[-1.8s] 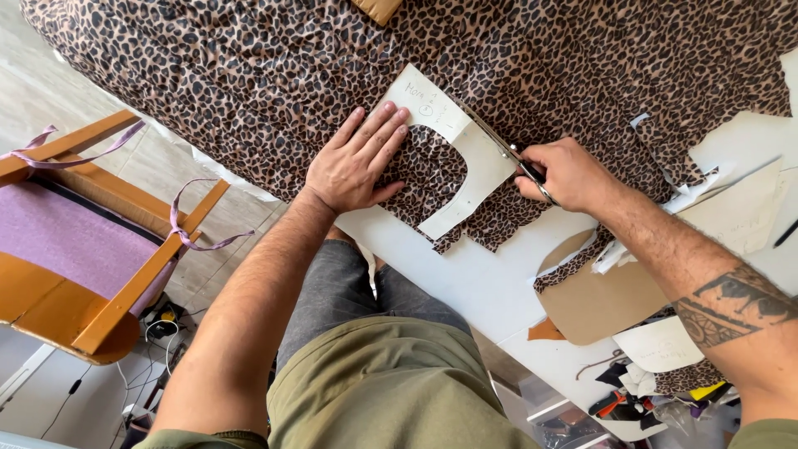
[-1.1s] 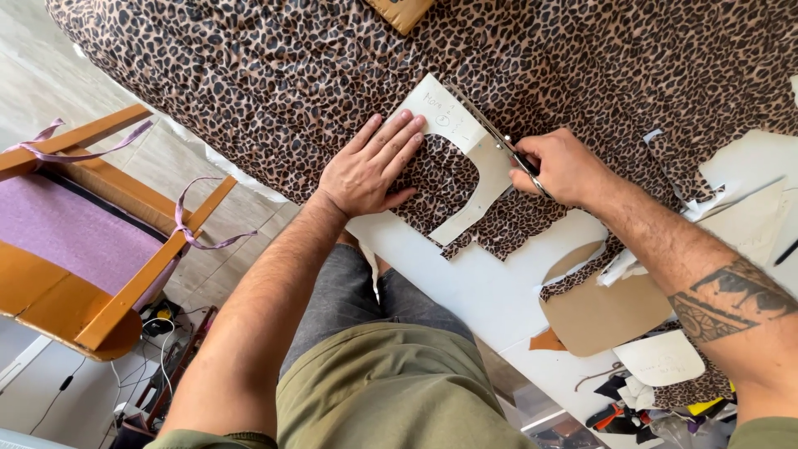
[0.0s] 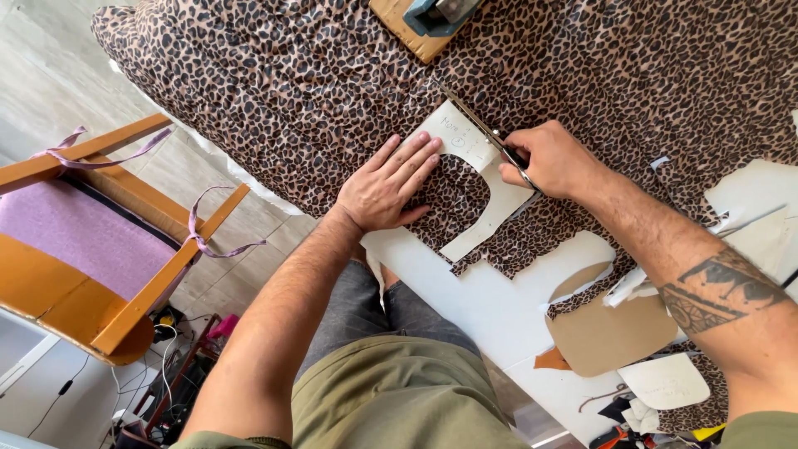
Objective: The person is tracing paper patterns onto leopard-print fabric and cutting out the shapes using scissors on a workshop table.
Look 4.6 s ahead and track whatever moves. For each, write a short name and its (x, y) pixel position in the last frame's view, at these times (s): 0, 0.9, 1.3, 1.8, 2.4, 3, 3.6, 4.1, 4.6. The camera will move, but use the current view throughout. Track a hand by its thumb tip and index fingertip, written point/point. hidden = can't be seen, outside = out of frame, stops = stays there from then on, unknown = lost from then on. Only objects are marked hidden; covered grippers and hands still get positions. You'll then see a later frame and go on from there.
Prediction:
metal scissors: (496, 140) (515, 162) (432, 297) (331, 263) (325, 241) (328, 236) (330, 231) (343, 217) (355, 208)
large leopard-print fabric: (443, 72) (443, 72) (443, 72) (463, 82) (490, 103) (479, 95) (476, 85) (476, 82) (473, 77)
left hand: (433, 206)/(441, 153) (433, 210)/(442, 155) (326, 209)/(313, 181) (309, 220)/(301, 219) (301, 226)/(309, 220) (303, 222)/(308, 217) stops
right hand: (497, 166)/(520, 167) (520, 199)/(548, 198) (411, 333)/(411, 322) (310, 293)/(306, 297) (301, 241)/(298, 258) (294, 248)/(294, 249) (300, 246)/(296, 252) (314, 223)/(309, 237) (321, 215)/(316, 231)

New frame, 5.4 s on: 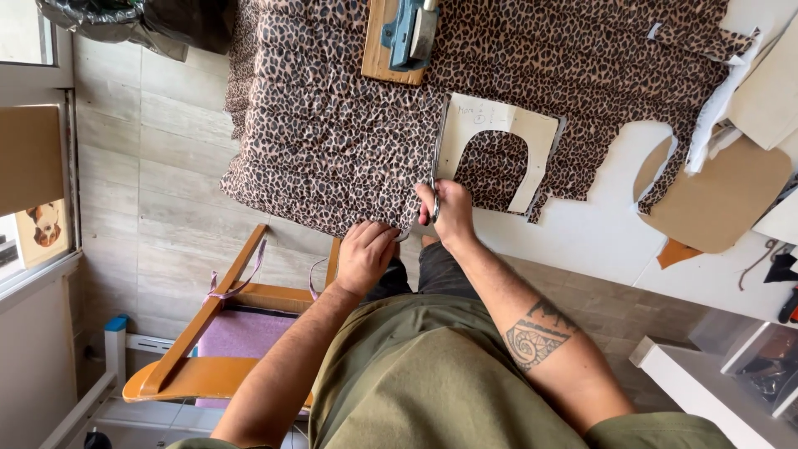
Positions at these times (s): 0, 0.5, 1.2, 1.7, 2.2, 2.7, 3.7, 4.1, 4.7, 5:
metal scissors: (434, 175) (436, 162) (438, 150) (437, 151) (517, 265) (584, 307) (552, 312) (530, 321) (539, 320) (564, 355)
U-shaped paper pattern pinned to leopard-print piece: (497, 127) (497, 127) (497, 127) (497, 127) (497, 127) (517, 152) (483, 172) (490, 198) (492, 231) (536, 252)
large leopard-print fabric: (455, 62) (456, 63) (458, 62) (460, 60) (461, 57) (355, 199) stops
left hand: (396, 236)/(398, 231) (396, 237)/(397, 232) (394, 238)/(396, 232) (391, 238)/(392, 233) (412, 224)/(411, 197) (492, 242)/(489, 204) (474, 236)/(463, 241) (492, 259)/(473, 254) (510, 291)/(480, 280) (546, 311)/(521, 280)
right hand: (415, 185)/(419, 203) (420, 173)/(421, 187) (419, 161)/(422, 173) (420, 165)/(421, 174) (501, 280)/(500, 304) (568, 323)/(561, 326) (547, 330)/(543, 326) (527, 338)/(521, 329) (536, 337)/(541, 336) (553, 354)/(555, 356)

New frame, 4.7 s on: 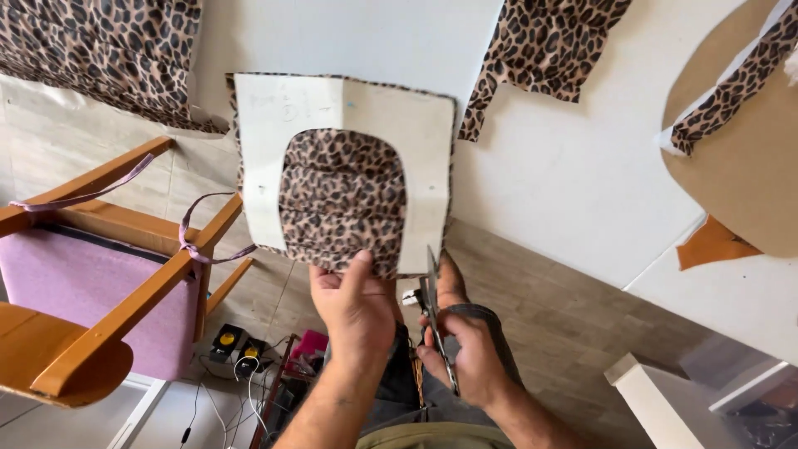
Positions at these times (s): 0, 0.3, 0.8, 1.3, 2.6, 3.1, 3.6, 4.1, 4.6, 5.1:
metal scissors: (434, 318) (471, 383) (507, 376) (516, 330) (507, 302) (529, 286) (532, 285) (547, 268) (532, 297) (558, 283)
U-shaped paper pattern pinned to leopard-print piece: (345, 127) (357, 146) (577, 113) (583, 139) (599, 143) (601, 142) (590, 144) (587, 149) (576, 148) (579, 140)
left hand: (368, 256)/(332, 230) (359, 303)/(339, 222) (521, 238)/(509, 237) (549, 268)/(544, 262) (567, 253)/(553, 250) (566, 245)/(548, 244) (550, 247)/(534, 242) (549, 249)/(532, 241) (522, 253)/(513, 246) (539, 257)/(513, 252)
right hand: (421, 348)/(429, 347) (451, 379)/(457, 382) (496, 399)/(486, 383) (499, 349)/(490, 337) (482, 315)/(485, 313) (506, 299)/(508, 296) (506, 305)/(508, 299) (523, 291)/(526, 284) (514, 332)/(505, 327) (540, 319)/(530, 310)

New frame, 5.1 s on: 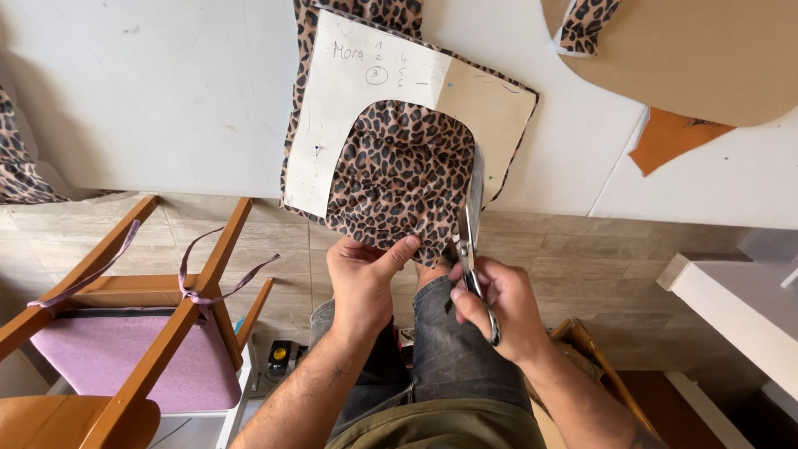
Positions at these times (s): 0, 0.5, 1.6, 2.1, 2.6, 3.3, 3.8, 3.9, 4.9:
metal scissors: (468, 249) (482, 218) (466, 243) (475, 239) (469, 241) (470, 250) (475, 242) (475, 240) (490, 246)
U-shaped paper pattern pinned to leopard-print piece: (418, 102) (421, 107) (422, 141) (424, 150) (410, 150) (408, 157) (407, 166) stops
left hand: (431, 233)/(406, 235) (428, 241)/(405, 237) (452, 140)/(455, 82) (434, 156)/(442, 107) (427, 162)/(443, 103) (434, 156)/(465, 120) (434, 176)/(472, 135) (433, 175)/(471, 139) (440, 173)/(483, 157)
right hand: (451, 294)/(448, 285) (462, 258)/(458, 247) (447, 273)/(451, 277) (459, 269)/(461, 261) (455, 271)/(457, 259) (461, 280)/(462, 273) (470, 281)/(470, 268) (470, 279)/(472, 266) (489, 279)/(491, 263)

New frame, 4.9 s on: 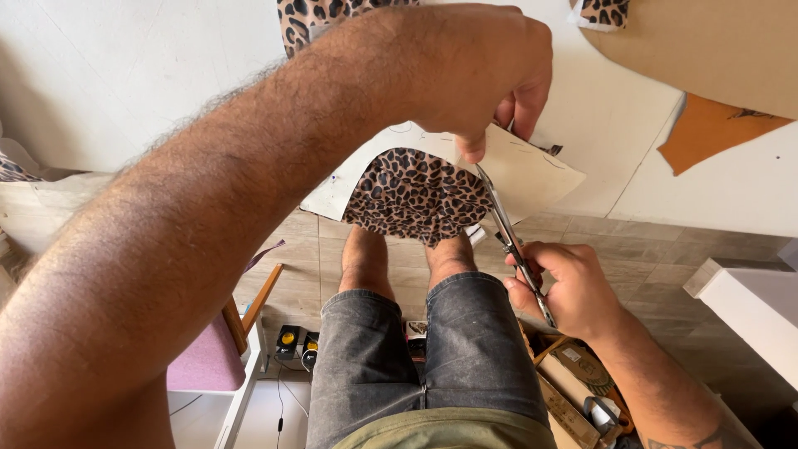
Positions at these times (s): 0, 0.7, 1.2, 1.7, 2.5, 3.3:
metal scissors: (511, 243) (526, 228) (535, 229) (543, 224) (536, 202) (566, 222)
U-shaped paper pattern pinned to leopard-print piece: (428, 150) (431, 141) (430, 141) (449, 149) (601, 19) outside
left hand: (461, 159)/(511, 143) (475, 142)/(512, 144) (471, 137)/(521, 151) (482, 144)/(523, 157) (399, 192)/(381, 170) (539, 55)/(551, 34)
right hand: (509, 279)/(512, 262) (527, 262)/(530, 238) (542, 260)/(559, 257) (549, 257)/(569, 247) (500, 252)/(490, 246) (555, 276)/(541, 266)

